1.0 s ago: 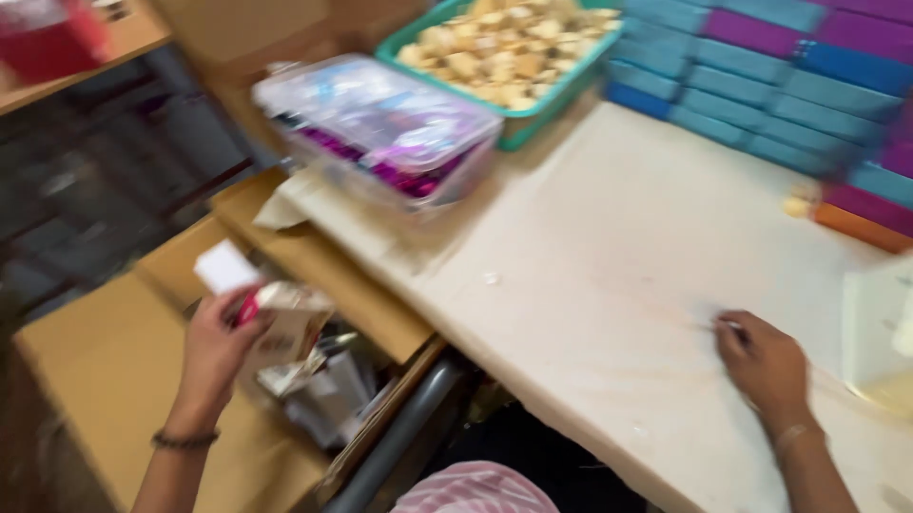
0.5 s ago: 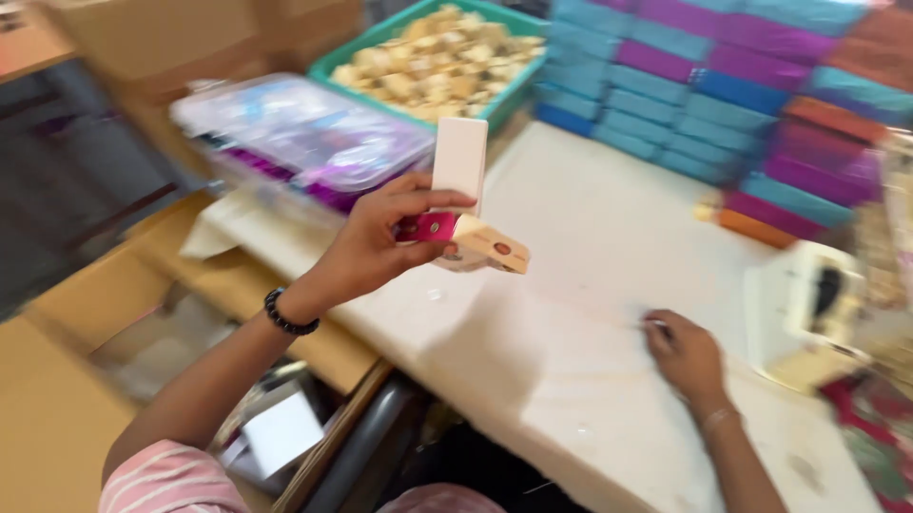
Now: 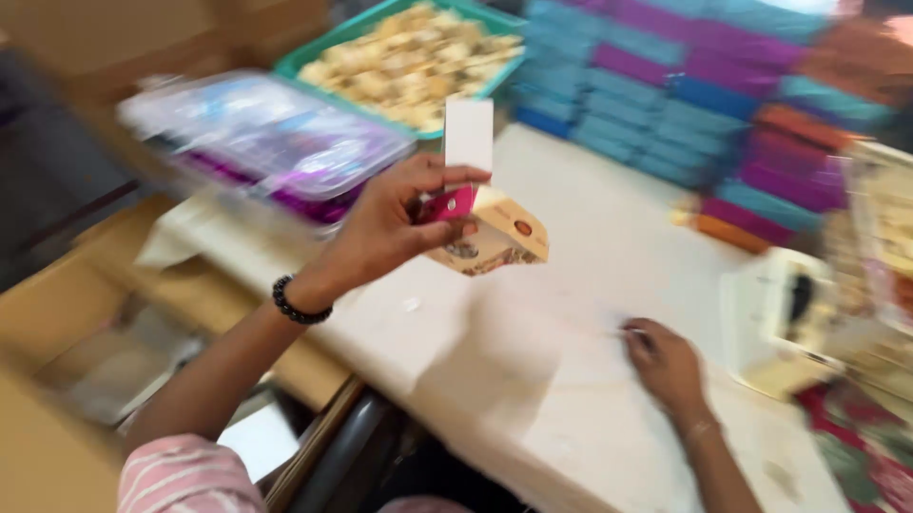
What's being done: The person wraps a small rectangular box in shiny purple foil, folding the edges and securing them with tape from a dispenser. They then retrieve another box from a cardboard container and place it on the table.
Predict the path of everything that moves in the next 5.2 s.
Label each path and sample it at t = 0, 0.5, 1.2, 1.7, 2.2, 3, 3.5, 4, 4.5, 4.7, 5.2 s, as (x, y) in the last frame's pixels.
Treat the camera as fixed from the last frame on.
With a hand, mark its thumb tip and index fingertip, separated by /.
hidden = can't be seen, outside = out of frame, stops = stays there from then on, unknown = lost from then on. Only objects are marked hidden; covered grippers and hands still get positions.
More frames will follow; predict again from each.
white box tray with cream interior: (468, 138) outside (23, 333) (70, 369) (119, 413) (119, 413) (119, 413) (119, 413) (119, 413) (119, 413) hidden
cream floral box lid with pink side: (485, 232) (76, 307) (130, 348) (170, 362) (174, 401) stops
white square box tray: hidden hidden hidden hidden hidden hidden hidden hidden (201, 432) (130, 437) (96, 362)
brown box lid with red edge: hidden hidden hidden hidden hidden hidden hidden hidden hidden (234, 448) (308, 366)
left hand: (463, 231)/(480, 179) (130, 318)/(80, 269) (143, 361)/(114, 347) (148, 386)/(143, 381) (265, 408)/(265, 402) (263, 377)/(261, 368) (166, 369)/(166, 390) (280, 407)/(279, 402) (285, 409)/(279, 408) (213, 431)/(205, 434) (201, 419)/(234, 406)
right hand: (627, 336)/(628, 326) (621, 310)/(624, 314) (625, 307)/(630, 309) (619, 318)/(628, 316) (617, 321)/(621, 318) (630, 361)/(632, 353) (617, 347)/(622, 341) (597, 330)/(602, 326) (604, 337)/(605, 329) stops

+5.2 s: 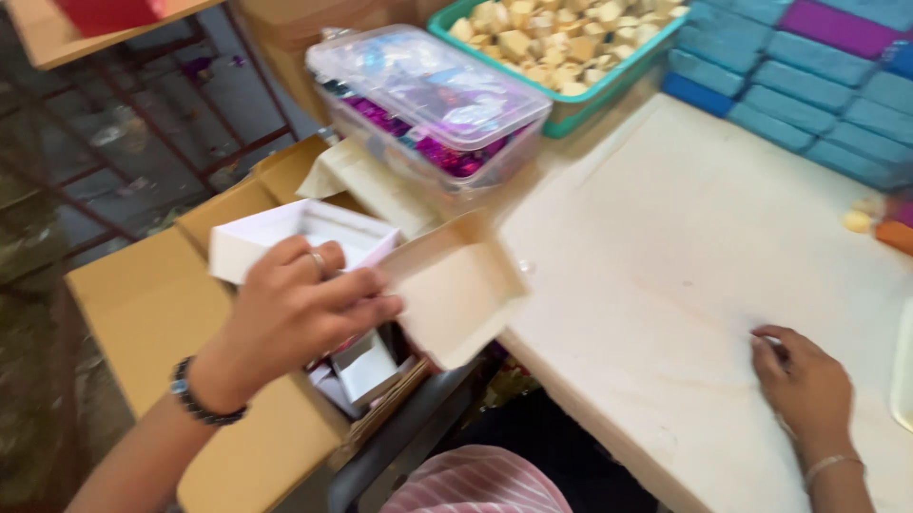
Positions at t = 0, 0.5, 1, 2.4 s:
white square box tray: (302, 245) (655, 218) (710, 284) (770, 324)
brown box lid with red edge: (454, 289) (763, 206) (771, 214) (771, 214)
small whitish cloth: hidden hidden (789, 423) (730, 342)
left hand: (365, 312)/(391, 308) (719, 243)/(755, 208) (669, 339)/(729, 284) (710, 357)/(759, 295)
right hand: (757, 344)/(762, 336) (760, 367)/(760, 350) (773, 432)/(765, 374) (730, 379)/(725, 351)

